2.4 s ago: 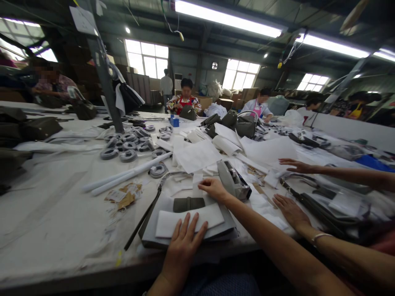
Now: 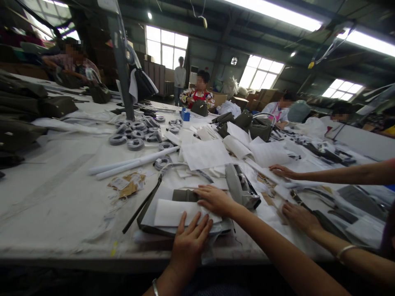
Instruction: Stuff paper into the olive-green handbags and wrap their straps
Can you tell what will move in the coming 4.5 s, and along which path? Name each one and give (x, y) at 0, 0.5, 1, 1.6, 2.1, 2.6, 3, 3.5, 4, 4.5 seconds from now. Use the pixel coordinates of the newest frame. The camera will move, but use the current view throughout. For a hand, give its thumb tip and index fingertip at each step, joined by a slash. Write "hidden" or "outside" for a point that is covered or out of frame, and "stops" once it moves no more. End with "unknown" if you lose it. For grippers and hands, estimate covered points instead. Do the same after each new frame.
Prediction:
thin white wrapping strip: (213, 215) (212, 213) (213, 217) (214, 218) (209, 247) (217, 260) (223, 265) (215, 226) (217, 227) (217, 239)
right hand: (198, 201)/(192, 192) (203, 197)/(207, 199) (209, 196)/(200, 195) (218, 200)/(210, 202) (215, 276)/(210, 261) (223, 275)/(218, 278) (224, 264)/(218, 258) (208, 201)/(207, 201) (214, 204)/(212, 206) (225, 246)/(218, 230)

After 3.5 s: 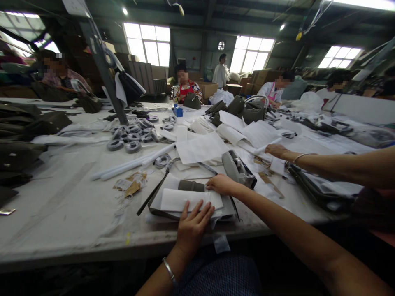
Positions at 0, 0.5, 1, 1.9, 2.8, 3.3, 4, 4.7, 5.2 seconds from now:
thin white wrapping strip: (217, 210) (219, 209) (217, 219) (220, 230) (215, 228) (216, 237) (214, 204) (215, 201) (214, 199)
right hand: (207, 188)/(207, 188) (214, 190)/(212, 192) (224, 223)/(217, 211) (224, 229)/(220, 231) (222, 241)/(214, 241) (224, 245)/(214, 246) (213, 205)/(215, 207) (222, 188)/(221, 188) unknown

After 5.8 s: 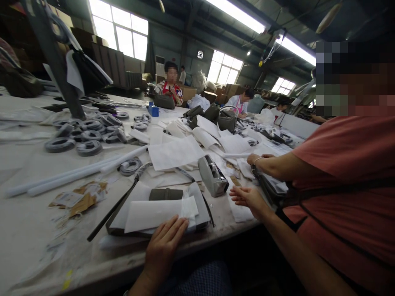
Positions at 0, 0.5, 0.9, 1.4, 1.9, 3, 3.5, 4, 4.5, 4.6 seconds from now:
olive-green handbag: (162, 208) (162, 208) (162, 208) (162, 208) (162, 208) (162, 208) (162, 208) (162, 208) (173, 202) (172, 201)
folded white foam pad: (161, 214) (161, 214) (161, 214) (161, 214) (161, 214) (161, 214) (161, 214) (161, 214) (173, 205) (173, 204)
thin white wrapping strip: (189, 208) (189, 208) (190, 208) (188, 207) (188, 211) (189, 205) (189, 208) (188, 207) (195, 196) (195, 198)
left hand: (179, 235)/(188, 222) (180, 235)/(188, 223) (180, 234)/(188, 222) (180, 231)/(188, 222) (180, 231)/(186, 222) (178, 229)/(187, 223) (180, 231)/(187, 223) (182, 233)/(187, 224) (144, 227)/(161, 212) (144, 227)/(160, 213)
right hand: (231, 185)/(231, 192) (232, 189)/(231, 191) (232, 208)/(229, 207) (194, 221)/(199, 218) (190, 217)/(189, 213) (186, 186)/(185, 184) (185, 195)/(182, 193) (183, 224)/(182, 206) (204, 217)/(195, 209) (196, 227)/(192, 220)

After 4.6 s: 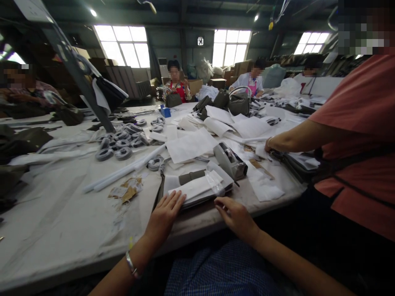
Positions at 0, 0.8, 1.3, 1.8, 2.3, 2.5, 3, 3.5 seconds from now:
olive-green handbag: (194, 187) (186, 187) (191, 186) stops
folded white foam pad: (196, 189) (187, 189) (192, 188) stops
thin white wrapping strip: (215, 183) (204, 173) (210, 177) stops
left hand: (174, 207)/(185, 196) (177, 218)/(177, 200) (176, 212)/(179, 198) stops
right hand: (218, 205)/(214, 200) (194, 204)/(194, 196) (245, 192)/(240, 188) (257, 182)/(254, 184) (241, 190)/(239, 186) (233, 188)/(232, 187) (264, 214)/(260, 215) (266, 211)/(254, 196)

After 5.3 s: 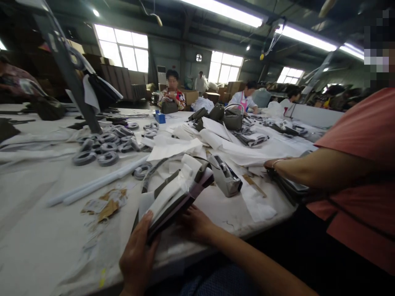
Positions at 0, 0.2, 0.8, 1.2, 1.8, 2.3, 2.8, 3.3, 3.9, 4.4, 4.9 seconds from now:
olive-green handbag: (175, 196) (183, 200) (193, 221) (200, 221) stops
folded white foam pad: (173, 194) (182, 200) (193, 226) (201, 226) stops
thin white wrapping strip: (190, 177) (202, 189) (217, 223) (219, 221) (221, 219) (221, 219) (221, 219) (221, 219) (221, 219) (221, 219) (226, 223)
thin white wrapping strip: hidden hidden (177, 192) (174, 191) (175, 225) (174, 243) (177, 238) (177, 228) stops
left hand: (155, 231)/(150, 216) (159, 236)/(162, 221) (165, 255)/(180, 241) (170, 258)/(184, 244) (175, 258)/(185, 242) (179, 260)/(173, 240) (172, 260)/(181, 241) (172, 261)/(182, 244) (179, 263)/(182, 244) (176, 262)/(183, 244) (170, 259)/(183, 246)
right hand: (177, 224)/(174, 218) (187, 254)/(177, 246) (178, 192)/(185, 195) (168, 181)/(174, 185) (176, 222)/(176, 224) (186, 254)/(181, 264) (184, 224)/(177, 216) (173, 212)/(173, 211) (181, 261)/(177, 225) (188, 256)/(175, 232) (177, 289)/(178, 270)

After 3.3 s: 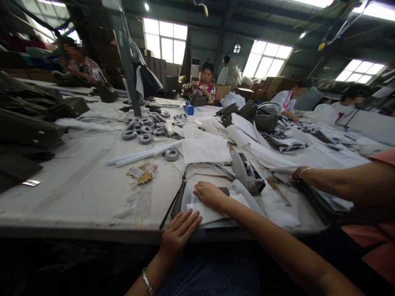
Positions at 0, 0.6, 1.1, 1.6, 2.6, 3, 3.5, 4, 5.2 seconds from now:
thin white wrapping strip: (241, 203) (241, 203) (241, 203) (245, 211) (244, 211) (243, 210) (242, 209) (241, 208) (240, 206)
thin white wrapping strip: (196, 206) (198, 204) (197, 203) (198, 203) (191, 234) (192, 238) (194, 244) (198, 227) (195, 204)
right hand: (194, 192)/(193, 192) (197, 231)/(196, 203) (202, 230)/(195, 207) (190, 251)/(191, 239) (197, 249)/(192, 249) (200, 258)/(191, 265) (201, 275)/(191, 278) (212, 238)/(203, 240) (198, 201)/(200, 202)

